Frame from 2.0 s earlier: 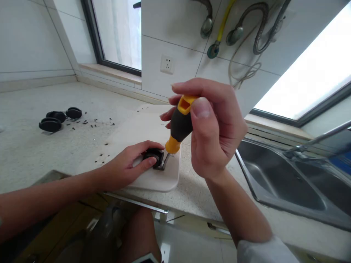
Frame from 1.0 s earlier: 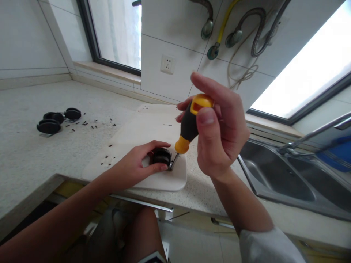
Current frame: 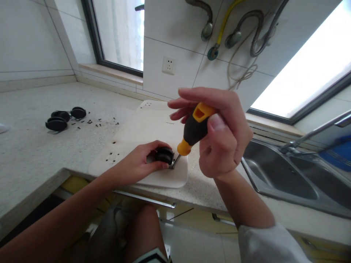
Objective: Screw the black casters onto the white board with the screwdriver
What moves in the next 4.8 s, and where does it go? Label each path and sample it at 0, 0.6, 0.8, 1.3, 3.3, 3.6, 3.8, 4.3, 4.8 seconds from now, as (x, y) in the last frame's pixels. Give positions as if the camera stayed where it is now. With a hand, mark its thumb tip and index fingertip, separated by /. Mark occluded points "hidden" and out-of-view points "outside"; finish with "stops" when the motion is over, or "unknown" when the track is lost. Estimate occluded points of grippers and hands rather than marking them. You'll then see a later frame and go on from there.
yellow and black screwdriver: (186, 143) (193, 147) (211, 129) (196, 147) stops
black caster wheel: (165, 156) (163, 155) (164, 151) (165, 150) (160, 149) (160, 149) (160, 149) (163, 150) (150, 174)
white board: (151, 138) (151, 138) (151, 138) (151, 138) (151, 138) (151, 138) (151, 138) (151, 138) (153, 150)
left hand: (169, 163)/(170, 151) (168, 161)/(170, 149) (168, 157)/(176, 145) (174, 162)/(172, 161) (167, 137)/(167, 138) (111, 115)/(105, 120) (102, 115)/(93, 120) (180, 155)/(177, 149) (168, 180)/(167, 172)
right hand: (209, 125)/(185, 94) (211, 102)/(205, 98) (230, 90)/(222, 98) (198, 127)/(195, 128) stops

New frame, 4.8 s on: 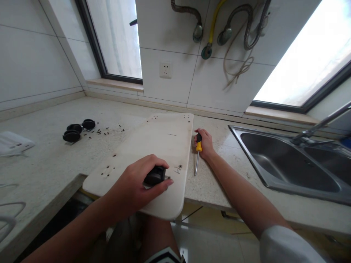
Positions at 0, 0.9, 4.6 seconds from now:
yellow and black screwdriver: (199, 148) (204, 146) (167, 141)
black caster wheel: (156, 175) (174, 199) (168, 210)
white board: (154, 151) (146, 164) (160, 153)
left hand: (168, 177)/(167, 171) (162, 190)/(179, 191) (162, 212)/(173, 209)
right hand: (197, 127)/(194, 128) (200, 127)/(197, 128) (159, 114)/(140, 108)

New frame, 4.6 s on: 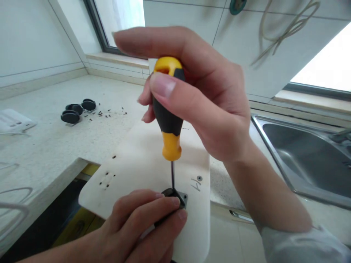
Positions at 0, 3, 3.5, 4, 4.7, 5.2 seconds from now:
yellow and black screwdriver: hidden hidden (163, 138) hidden (172, 145) (179, 139)
black caster wheel: (172, 202) (176, 209) (175, 207) (178, 210) (182, 215) (184, 211)
left hand: (162, 221)/(177, 220) (170, 234)/(180, 238) (172, 231)/(177, 235) unknown

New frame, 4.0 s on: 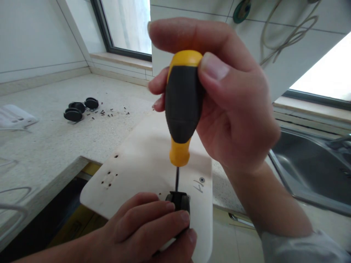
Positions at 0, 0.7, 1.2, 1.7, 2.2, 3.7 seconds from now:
yellow and black screwdriver: hidden (184, 146) (187, 141) (186, 140) (184, 141) (261, 132)
black caster wheel: (182, 211) (186, 216) (189, 212) (188, 207) (191, 198) (184, 196)

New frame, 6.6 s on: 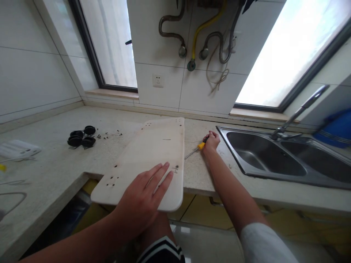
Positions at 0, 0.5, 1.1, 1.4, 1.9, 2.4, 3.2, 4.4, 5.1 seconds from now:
yellow and black screwdriver: (201, 146) (201, 148) (198, 133) (175, 135) (166, 139) (158, 145) (169, 148) (166, 144) (172, 145)
white board: (150, 153) (154, 155) (144, 157) (141, 160) (133, 163) stops
left hand: (156, 198)/(173, 172) (160, 196)/(182, 176) (128, 203)/(158, 179) (131, 202)/(158, 179) (133, 201)/(157, 179) stops
right hand: (211, 127)/(210, 128) (210, 128)/(209, 129) (212, 95)/(209, 98) (164, 88)/(173, 92) (154, 88)/(161, 93) (142, 91)/(148, 96) (153, 129)/(171, 129) (153, 136)/(158, 126) (157, 137)/(162, 130)

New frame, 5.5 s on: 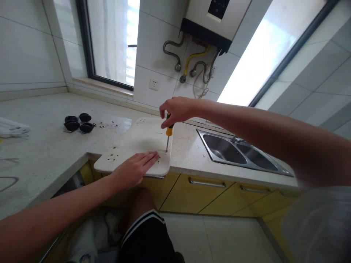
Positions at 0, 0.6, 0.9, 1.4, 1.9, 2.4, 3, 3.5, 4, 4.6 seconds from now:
yellow and black screwdriver: (169, 131) (171, 130) (173, 130) (173, 132) (173, 134) (169, 132) (179, 128) (175, 126) (179, 127) (184, 128)
white board: (141, 143) (141, 143) (141, 143) (141, 143) (141, 143) (141, 143) (147, 141) (152, 137) (162, 131) (165, 128)
left hand: (138, 172)/(158, 156) (139, 171)/(158, 157) (138, 172)/(158, 157) (138, 171)/(158, 156) (138, 171)/(158, 156) (138, 172)/(158, 156) (134, 171)/(158, 157) (142, 162)/(160, 161) (163, 157)/(172, 153) (163, 148)/(177, 142)
right hand: (162, 128)/(163, 119) (163, 122)/(164, 121) (164, 127)/(174, 122) (166, 134)/(165, 122) (164, 140)/(170, 128) (168, 135)/(173, 124) (176, 132)/(179, 130) (171, 128)/(173, 127) unknown

